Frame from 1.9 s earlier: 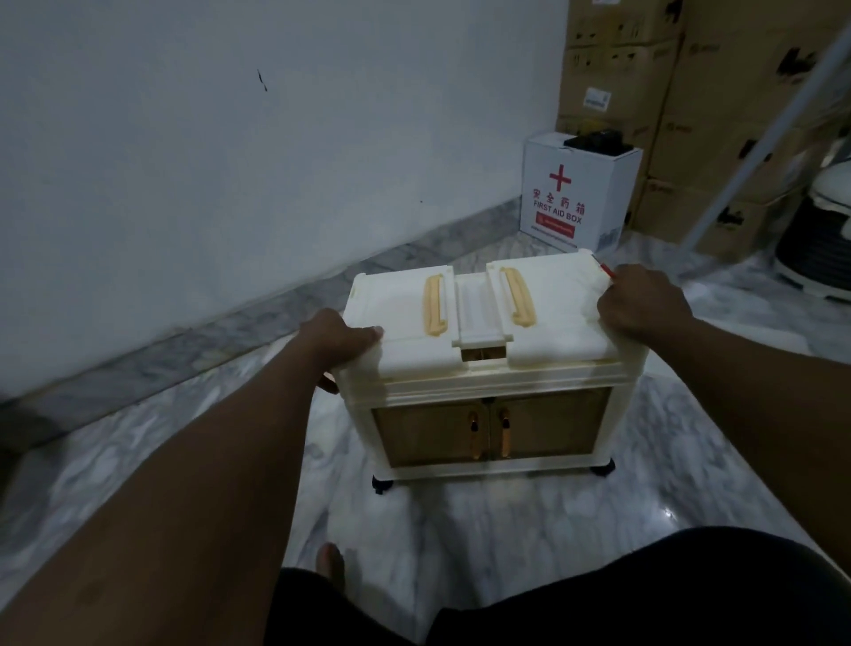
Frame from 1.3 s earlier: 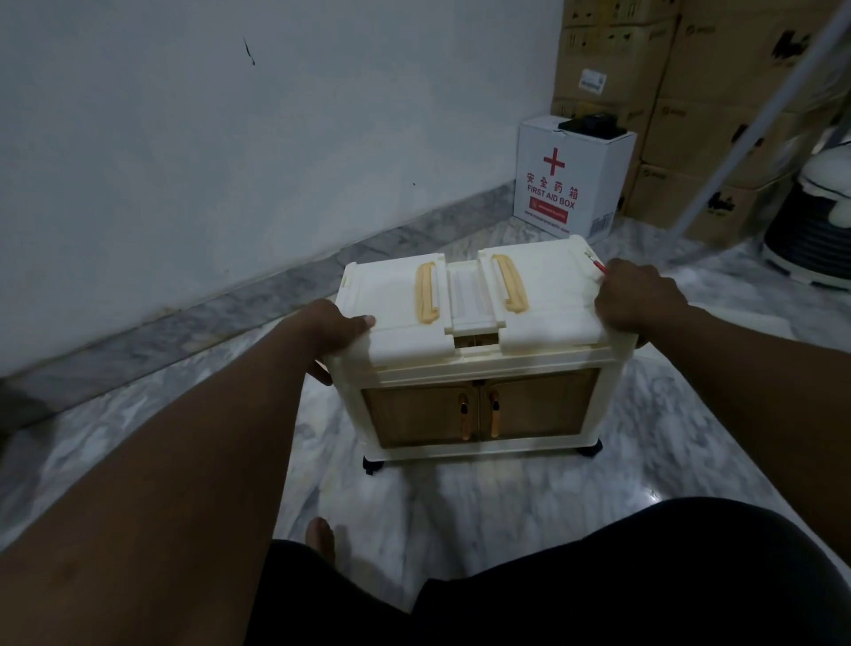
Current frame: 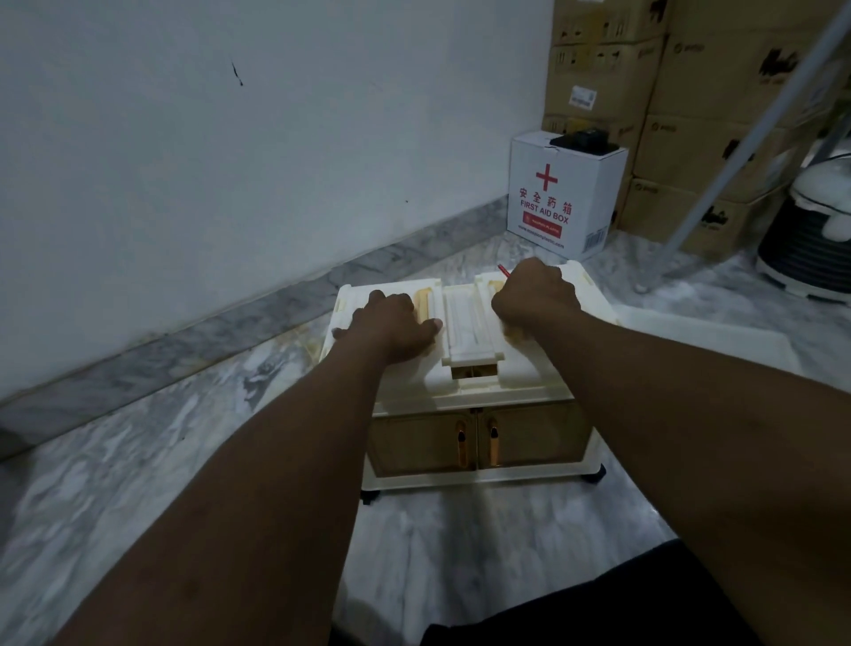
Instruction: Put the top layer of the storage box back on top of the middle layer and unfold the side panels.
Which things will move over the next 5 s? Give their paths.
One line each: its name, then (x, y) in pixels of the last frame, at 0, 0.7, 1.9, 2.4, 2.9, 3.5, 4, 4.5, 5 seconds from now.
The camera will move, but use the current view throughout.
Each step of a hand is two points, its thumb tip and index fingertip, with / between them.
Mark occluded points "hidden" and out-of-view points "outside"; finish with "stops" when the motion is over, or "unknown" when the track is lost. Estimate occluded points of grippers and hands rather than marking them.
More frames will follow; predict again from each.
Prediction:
cream folding storage box tier with amber doors: (468, 340) (474, 329) (507, 322) (475, 323) (474, 322) (499, 310) (476, 331) (470, 326) (467, 322)
small red screwdriver: (504, 270) (513, 236) (688, 161) (683, 159) (536, 256) (393, 350) (368, 249) (362, 204) (362, 223)
left hand: (442, 321)/(406, 314) (426, 317)/(407, 311) (411, 284)/(397, 286) (250, 252)/(277, 240) (306, 254)/(286, 245) (296, 254)/(298, 226) (285, 289)/(286, 257) (309, 262)/(285, 253) (330, 225)/(323, 226)
right hand: (511, 297)/(517, 290) (520, 258)/(528, 250) (684, 190)/(693, 190) (683, 191)/(696, 195) (592, 130)/(616, 131) (395, 376)/(397, 340) (370, 246)/(382, 247) (363, 213)/(379, 219) (353, 229)/(367, 204)

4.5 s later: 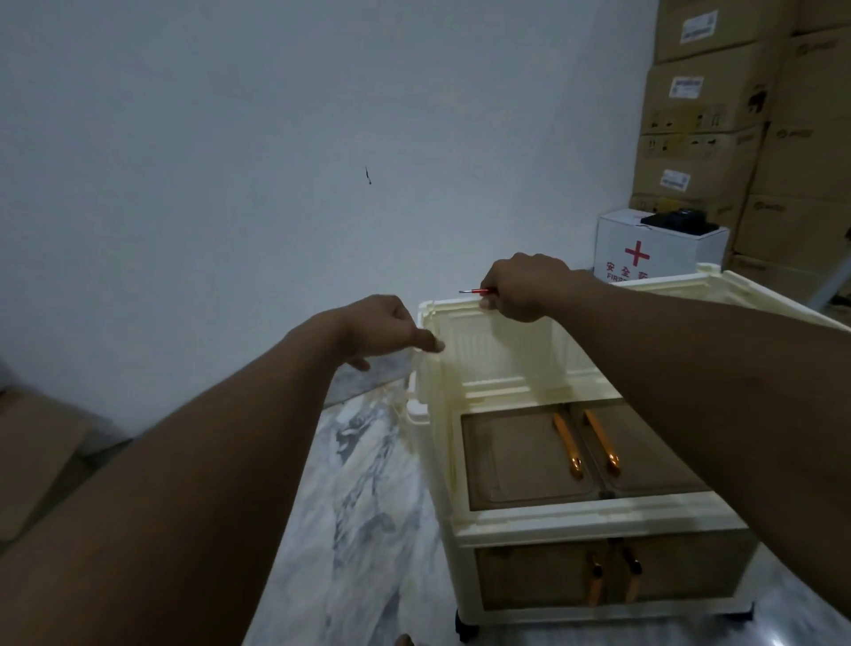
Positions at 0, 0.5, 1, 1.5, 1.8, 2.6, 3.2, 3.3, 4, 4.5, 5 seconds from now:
cream folding storage box tier with amber doors: (585, 413) (579, 407) (599, 382) (590, 380) (592, 384) (578, 383) (604, 394) (599, 384) (592, 398) (594, 402) (592, 406)
small red screwdriver: (480, 290) (483, 309) (458, 350) (453, 349) (459, 367) (452, 374) (587, 331) (611, 325) (650, 315) hidden hidden
wheeled storage box base tier: (609, 579) (609, 579) (609, 579) (552, 549) (548, 551) (541, 546) (629, 522) (632, 515) (615, 569) stops
left hand: (442, 344)/(416, 333) (450, 307)/(442, 307) (447, 331)/(432, 323) (436, 338)/(427, 325) (444, 339)/(434, 336) (439, 338)/(438, 354) (579, 286)/(562, 285) (611, 280)/(596, 274) (654, 282)/(651, 276) (670, 295)/(652, 285) (670, 297)/(641, 272)
right hand: (481, 298)/(493, 303) (475, 315)/(487, 292) (464, 351)/(467, 354) (454, 349)/(459, 351) (461, 369)/(458, 372) (456, 372)/(458, 377) (596, 339)/(583, 328) (619, 334)/(611, 323) (652, 332)/(654, 327) (645, 354)/(650, 345) (636, 368)/(640, 355)

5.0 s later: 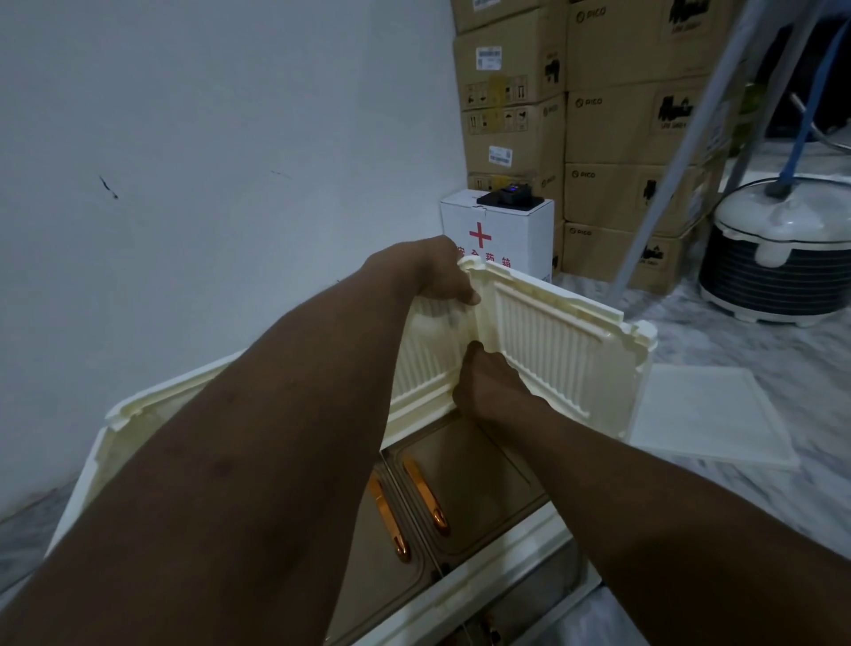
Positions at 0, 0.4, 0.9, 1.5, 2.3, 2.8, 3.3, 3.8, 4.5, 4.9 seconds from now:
cream folding storage box tier with amber doors: (425, 440) (425, 438) (406, 479) (415, 434) (407, 464) (385, 537) (385, 495) (380, 486) (392, 472) (388, 479)
small red screwdriver: hidden hidden (381, 426) (361, 418) (329, 406) (257, 466) (222, 440) (223, 431) outside (214, 629)
left hand: (481, 297)/(455, 270) (480, 300)/(463, 277) (345, 351)/(328, 317) (287, 357)/(284, 354) (288, 364)/(277, 337) (91, 607)/(147, 530) (151, 624)/(148, 528) (151, 580)/(152, 500) (161, 613)/(161, 534) (151, 608)/(157, 549)
right hand: (465, 382)/(471, 363) (460, 384)/(468, 364) (388, 452)/(384, 432) (365, 464)/(365, 441) (319, 440)/(343, 416) (271, 557)/(297, 490) (243, 507)/(256, 459) (233, 501)/(250, 446) outside/(250, 638) outside

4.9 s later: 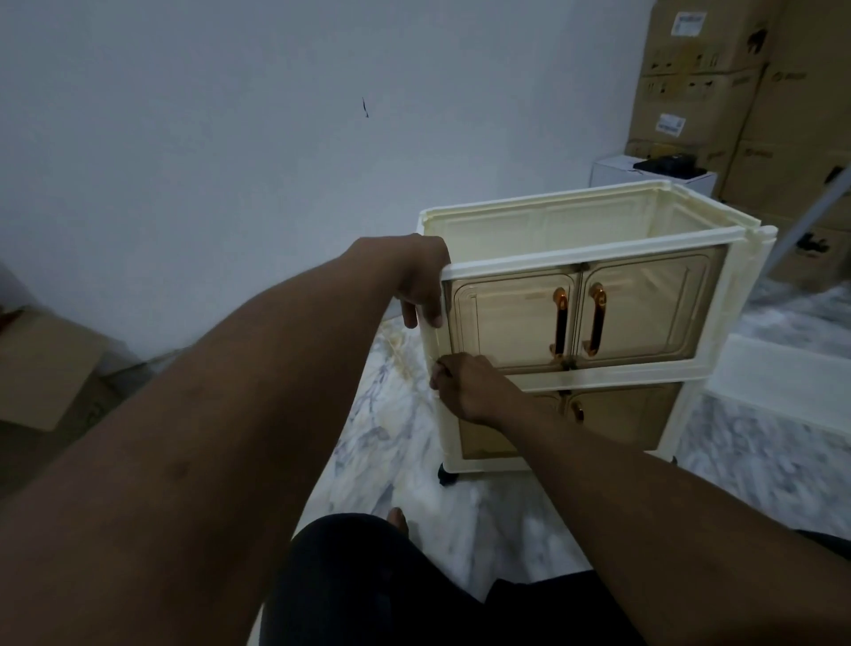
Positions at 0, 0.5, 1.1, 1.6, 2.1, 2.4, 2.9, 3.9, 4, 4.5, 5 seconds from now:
cream folding storage box tier with amber doors: (581, 293) (578, 291) (576, 288) (563, 288) (575, 291) (577, 287) (567, 292) (573, 302) (576, 300) (573, 300) (567, 282)
small red screwdriver: (440, 369) (442, 363) (445, 352) (534, 353) (772, 282) (776, 223) (774, 229) (721, 332) (721, 330) (713, 335) (819, 312)
left hand: (434, 328)/(433, 306) (433, 321)/(429, 304) (441, 310)/(445, 299) (494, 299)/(478, 277) (696, 262)/(679, 256) (703, 264)/(703, 260) (700, 263)/(709, 261) (728, 277)/(696, 296) (733, 277)/(697, 297) (726, 278)/(696, 285) (830, 178)/(771, 169)
right hand: (437, 373)/(440, 387) (439, 370)/(450, 385) (442, 359)/(445, 371) (522, 357)/(517, 359) (751, 287)/(757, 294) (758, 228)/(748, 219) (741, 233)/(741, 223) (716, 357)/(708, 364) (716, 356)/(705, 364) (711, 342)/(700, 350) (795, 327)/(805, 329)

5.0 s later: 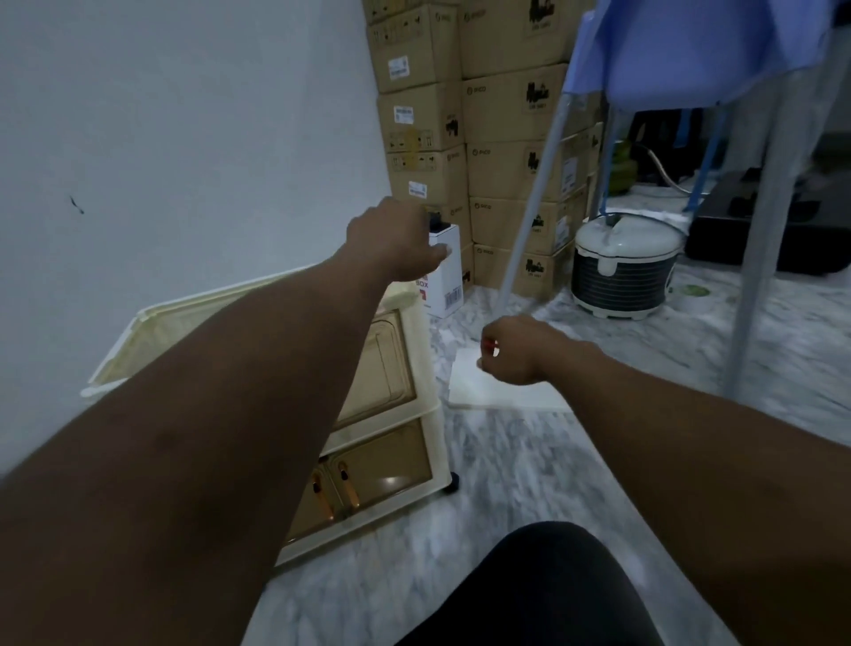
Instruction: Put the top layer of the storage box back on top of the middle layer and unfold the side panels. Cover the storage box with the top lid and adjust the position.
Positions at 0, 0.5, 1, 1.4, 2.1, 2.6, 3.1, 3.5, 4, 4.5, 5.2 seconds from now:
white rectangular lid: (512, 389) (512, 389) (529, 375) (530, 383) (576, 293) (496, 190) (257, 248) (266, 301) (264, 309) (270, 303) (283, 307)
small red screwdriver: (488, 345) (585, 341) (586, 369) (595, 375) (676, 286) (626, 163) (489, 209) (394, 240) (390, 245) (394, 238) (390, 238)
left hand: (453, 249)/(419, 246) (523, 325)/(504, 315) (484, 371)/(456, 365) (474, 378)/(447, 381) (488, 285)/(467, 279) (374, 185)/(341, 184) (129, 276)/(76, 281) (152, 333)/(108, 345) (128, 344)/(98, 361) (127, 341)/(102, 362) (140, 324)/(111, 328)
right hand: (476, 361)/(486, 359) (577, 349)/(587, 343) (578, 374)/(594, 369) (584, 380)/(609, 381) (655, 304)/(677, 303) (593, 194)/(629, 185) (371, 229)/(399, 216) (366, 266)/(401, 246) (363, 272)/(400, 253) (389, 260)/(406, 252) (379, 256)/(400, 254)

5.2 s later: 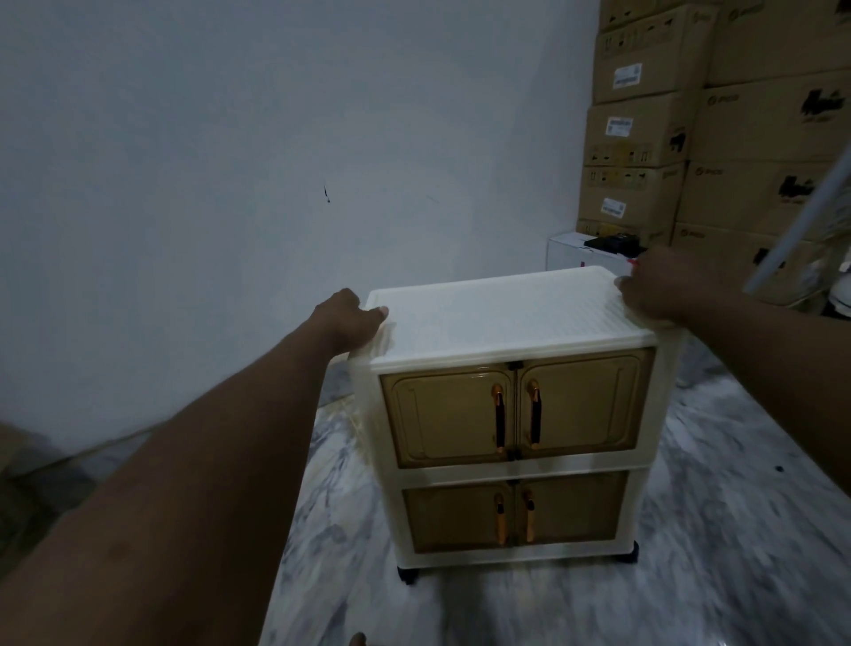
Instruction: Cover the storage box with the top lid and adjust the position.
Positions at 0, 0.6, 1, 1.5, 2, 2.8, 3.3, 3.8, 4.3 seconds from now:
white rectangular lid: (505, 317) (502, 317) (484, 327) (489, 323) (493, 317) stops
small red screwdriver: (633, 262) (597, 265) (539, 272) (550, 271) (573, 295) (665, 283) (652, 277) (655, 288) (603, 305)
left hand: (385, 309)/(357, 306) (396, 299)/(371, 287) (412, 293)/(395, 281) (421, 294)/(405, 271) (433, 314)/(401, 303) (369, 331)/(372, 334) (389, 315)/(365, 301) (390, 323)/(377, 313) (462, 348)/(429, 321)
right hand: (615, 280)/(638, 282) (596, 278)/(608, 275) (541, 273)/(544, 277) (540, 280)/(544, 270) (557, 301)/(574, 292) (645, 293)/(646, 307) (632, 296)/(651, 295) (650, 297)/(657, 304) (592, 307)/(609, 308)

